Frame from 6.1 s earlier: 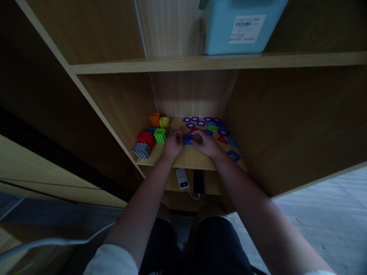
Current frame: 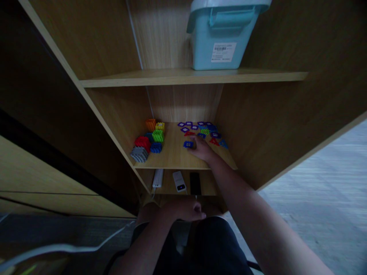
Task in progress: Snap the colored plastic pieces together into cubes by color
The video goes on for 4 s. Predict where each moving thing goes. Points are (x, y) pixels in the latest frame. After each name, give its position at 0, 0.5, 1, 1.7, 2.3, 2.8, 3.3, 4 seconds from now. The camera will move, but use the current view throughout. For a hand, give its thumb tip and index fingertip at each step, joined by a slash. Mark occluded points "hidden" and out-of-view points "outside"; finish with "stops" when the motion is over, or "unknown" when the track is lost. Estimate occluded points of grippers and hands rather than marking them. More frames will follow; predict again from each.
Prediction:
blue square plastic piece: (201, 136) (201, 136) (201, 136) (195, 142) (195, 140) (192, 140) (191, 138) hidden
left hand: (204, 218)/(198, 219) (186, 146)/(189, 145) (189, 147)/(190, 145) (182, 146)/(185, 142) (181, 145)/(185, 142) (185, 144)/(189, 138) (186, 144)/(193, 137) (183, 146)/(186, 143)
right hand: (189, 149)/(189, 138) (190, 145)/(193, 141) (196, 144)/(196, 140) (199, 145)/(196, 143) (197, 143)/(198, 140) (194, 143)/(190, 136) (190, 141)/(190, 140) (193, 145)/(192, 141)

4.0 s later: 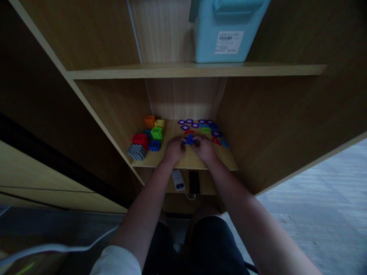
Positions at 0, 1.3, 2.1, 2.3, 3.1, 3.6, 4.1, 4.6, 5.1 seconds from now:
blue square plastic piece: (213, 126) (213, 126) (213, 126) (211, 127) (201, 133) (195, 136) stops
right hand: (193, 144)/(191, 140) (190, 145)/(187, 141) (195, 138)/(196, 132) (200, 134)/(203, 128) (202, 134)/(201, 132) (196, 138)/(195, 134) (197, 139)/(196, 138) stops

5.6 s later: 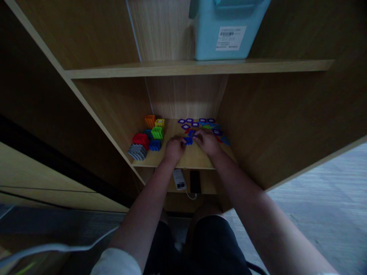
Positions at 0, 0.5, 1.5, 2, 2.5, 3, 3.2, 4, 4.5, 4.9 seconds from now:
blue square plastic piece: hidden hidden hidden hidden hidden hidden (204, 131) (189, 137) hidden hidden
purple square plastic piece: (217, 131) (217, 131) hidden hidden (201, 130) (197, 132) stops
right hand: (194, 137)/(194, 136) (190, 143)/(189, 140) (205, 135)/(209, 133) (200, 136)/(202, 131) (205, 137)/(207, 135) unknown

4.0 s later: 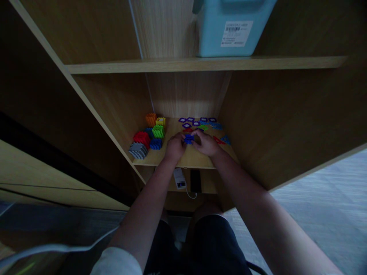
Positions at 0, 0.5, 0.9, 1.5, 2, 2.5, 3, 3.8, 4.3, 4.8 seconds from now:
bright blue plastic cube assembly: (188, 140) (189, 140) (189, 139) (189, 139) (189, 139) (190, 139) (174, 151) (153, 156) stops
left hand: (183, 143)/(186, 138) (183, 143)/(186, 138) (184, 143)/(186, 138) (183, 143)/(186, 138) (183, 143)/(185, 139) (184, 140)/(185, 139) (208, 201)/(202, 205) (192, 230)/(187, 227) (213, 206)/(206, 208) unknown
right hand: (193, 142)/(191, 136) (192, 144)/(191, 136) (192, 144)/(190, 136) (192, 144)/(191, 136) (192, 145)/(191, 135) (191, 145)/(191, 134) (177, 158)/(177, 143) (154, 164)/(157, 146) (191, 137)/(192, 132) (199, 136)/(197, 134)

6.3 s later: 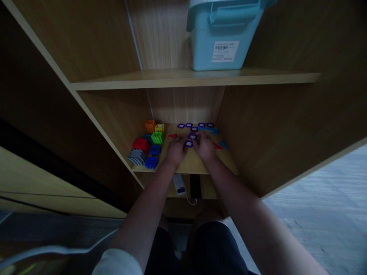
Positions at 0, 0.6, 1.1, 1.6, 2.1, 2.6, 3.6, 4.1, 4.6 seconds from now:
purple square plastic piece: (193, 137) (190, 143) stops
right hand: (194, 140)/(196, 135) (191, 148)/(191, 142) (191, 147)/(190, 142) (191, 148)/(192, 141) (191, 148)/(192, 139) (191, 148)/(192, 138) (191, 148)/(192, 138) (196, 142)/(195, 137) (201, 141)/(201, 134)

